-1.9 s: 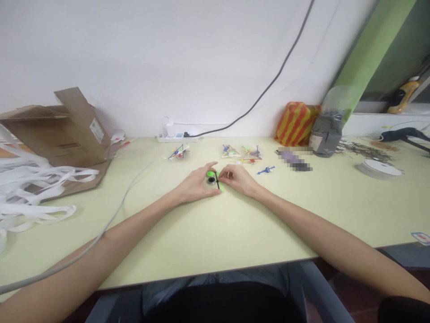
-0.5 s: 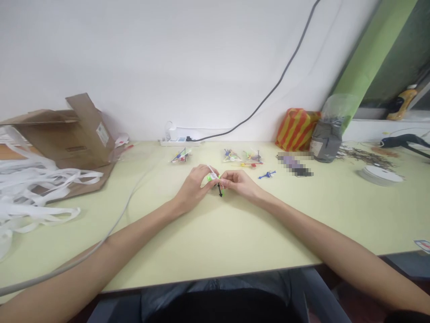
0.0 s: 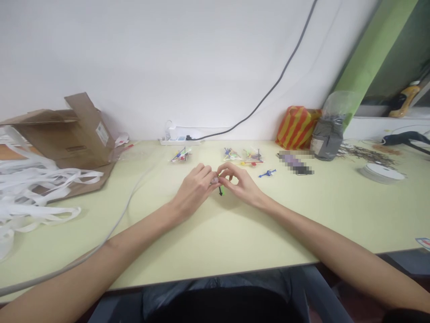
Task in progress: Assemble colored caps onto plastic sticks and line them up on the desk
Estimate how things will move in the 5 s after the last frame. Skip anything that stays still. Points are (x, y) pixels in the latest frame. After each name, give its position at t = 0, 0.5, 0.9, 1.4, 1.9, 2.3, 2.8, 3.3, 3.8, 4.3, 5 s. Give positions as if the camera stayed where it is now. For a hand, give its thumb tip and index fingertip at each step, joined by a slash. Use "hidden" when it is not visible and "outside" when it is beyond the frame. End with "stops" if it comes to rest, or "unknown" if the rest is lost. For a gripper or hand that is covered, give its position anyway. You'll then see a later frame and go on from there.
white plastic stick: (217, 179) (218, 178) (221, 171) (228, 168) (231, 169) (230, 169) (228, 174) (234, 188) (234, 186) (234, 184) (232, 183)
white round cap: (215, 180) (215, 177) (217, 179) (219, 183) (216, 191) stops
left hand: (220, 183)/(219, 182) (216, 179)/(214, 175) (222, 183)/(219, 179) (222, 189)/(219, 183) (219, 195)/(219, 194) (216, 194)/(215, 196) (216, 192)/(215, 191) (206, 175)/(206, 181) (197, 181)/(194, 186) (199, 180)/(195, 186) (195, 180)/(194, 186)
right hand: (220, 179)/(218, 176) (220, 178)/(216, 176) (221, 176)/(223, 181) (227, 170)/(230, 174) (229, 169)/(231, 172) (228, 169)/(231, 175) (228, 170)/(229, 177) (231, 178)/(234, 183) (235, 185)/(235, 187) (234, 179)/(234, 183) (236, 180)/(233, 182)

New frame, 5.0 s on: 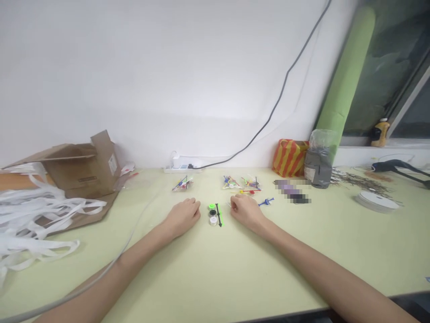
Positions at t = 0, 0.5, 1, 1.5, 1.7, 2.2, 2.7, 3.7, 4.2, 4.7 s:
white plastic stick: (234, 213) (233, 212) (228, 215) (228, 215) (228, 215) (233, 208) (229, 207) (227, 215) (226, 215) (225, 212)
right hand: (237, 209)/(235, 211) (236, 208)/(232, 208) (228, 211)/(227, 213) (231, 211)/(227, 213) (236, 211)/(234, 212) (244, 211)/(244, 214) (238, 210)/(236, 213) (226, 211)/(226, 211) (225, 211)/(225, 212) (260, 191)/(256, 190)

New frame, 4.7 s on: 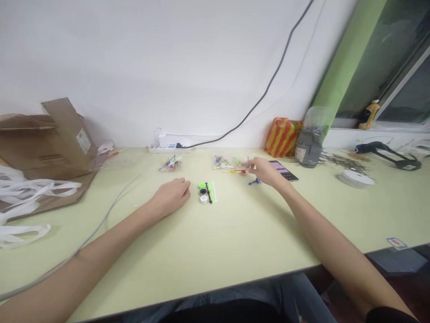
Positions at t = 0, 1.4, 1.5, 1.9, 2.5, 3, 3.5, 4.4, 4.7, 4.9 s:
red plastic stick: (241, 170) (241, 170) (241, 170) (241, 170) (222, 172) (207, 190) (210, 190) (230, 188) (230, 188) (227, 189)
red round cap: (243, 171) (243, 171) (243, 171) (243, 171) (224, 174) (206, 188) (208, 191) (188, 189) stops
left hand: (188, 189)/(185, 196) (189, 189)/(184, 195) (189, 188)/(184, 195) (188, 189)/(185, 195) (198, 182)/(199, 178) (212, 194)/(203, 193) (213, 196)/(207, 196) (192, 190)/(186, 195) stops
right hand: (250, 170)/(246, 169) (224, 187)/(213, 188) (224, 187)/(213, 188) (248, 169)/(241, 166) (228, 175)/(227, 179) (208, 191)/(209, 196) (209, 194)/(213, 192) (232, 181)/(234, 188) (233, 187)/(232, 189) (230, 188)/(229, 192)

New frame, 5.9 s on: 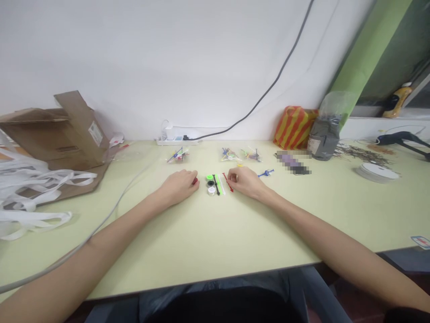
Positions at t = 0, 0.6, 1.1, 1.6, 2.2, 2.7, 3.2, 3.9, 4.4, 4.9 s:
red round cap: (196, 180) (195, 181) (196, 180) (196, 180) (201, 170) (215, 177) (231, 176) (226, 175) stops
left hand: (199, 181)/(193, 185) (201, 182)/(194, 185) (200, 182)/(193, 186) (200, 182)/(193, 185) (204, 174)/(200, 173) (219, 185)/(216, 173) (194, 175)/(199, 178) (194, 181)/(201, 177) stops
right hand: (232, 183)/(233, 185) (228, 185)/(229, 189) (227, 184)/(228, 187) (227, 184)/(228, 187) (226, 177)/(225, 179) (216, 176)/(216, 178) (232, 176)/(232, 177) (227, 175)/(226, 175) (227, 174)/(225, 174) (268, 175)/(262, 170)

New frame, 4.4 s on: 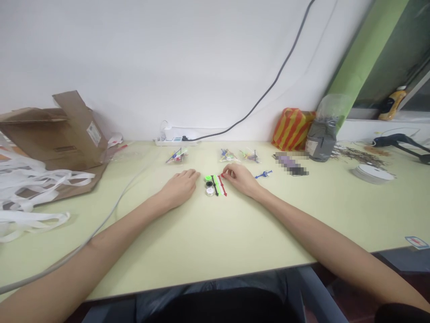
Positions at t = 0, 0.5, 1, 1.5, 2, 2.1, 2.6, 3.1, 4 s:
blue plastic stick: (263, 174) (263, 174) (231, 171) (217, 176) (218, 176) (216, 176) (218, 179) (222, 182) (241, 181)
blue round cap: (265, 174) (266, 172) (231, 166) (215, 179) (216, 176) (214, 177) (217, 180) (211, 183) (194, 184)
left hand: (193, 182)/(200, 178) (193, 181)/(200, 177) (201, 172)/(205, 161) (218, 185)/(213, 182) (217, 182)/(214, 177) (217, 183)/(215, 174) (219, 185)/(216, 182) (215, 186)/(216, 187) (199, 183)/(190, 190)
right hand: (225, 175)/(223, 175) (266, 176)/(260, 171) (227, 170)/(230, 171) (215, 174)/(214, 179) (218, 175)/(218, 167) (216, 177)/(219, 176) (216, 175)/(221, 179) (216, 177)/(220, 182) (243, 180)/(240, 181)

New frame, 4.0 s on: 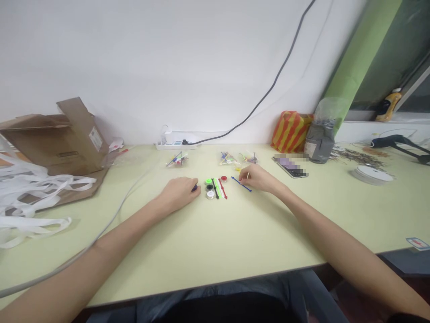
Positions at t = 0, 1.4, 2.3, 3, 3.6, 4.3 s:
blue plastic stick: (241, 184) (219, 186) stops
blue round cap: (195, 188) (195, 188) (198, 178) (211, 181) (232, 184) (227, 183)
left hand: (200, 187)/(191, 193) (201, 188)/(193, 194) (201, 180)/(197, 181) (214, 186)/(212, 179) (197, 185)/(203, 180) (198, 185)/(204, 181)
right hand: (243, 182)/(241, 183) (220, 181)/(219, 185) (220, 177)/(219, 181) (214, 181)/(213, 183) (235, 184)/(234, 185) (238, 169)/(237, 172)

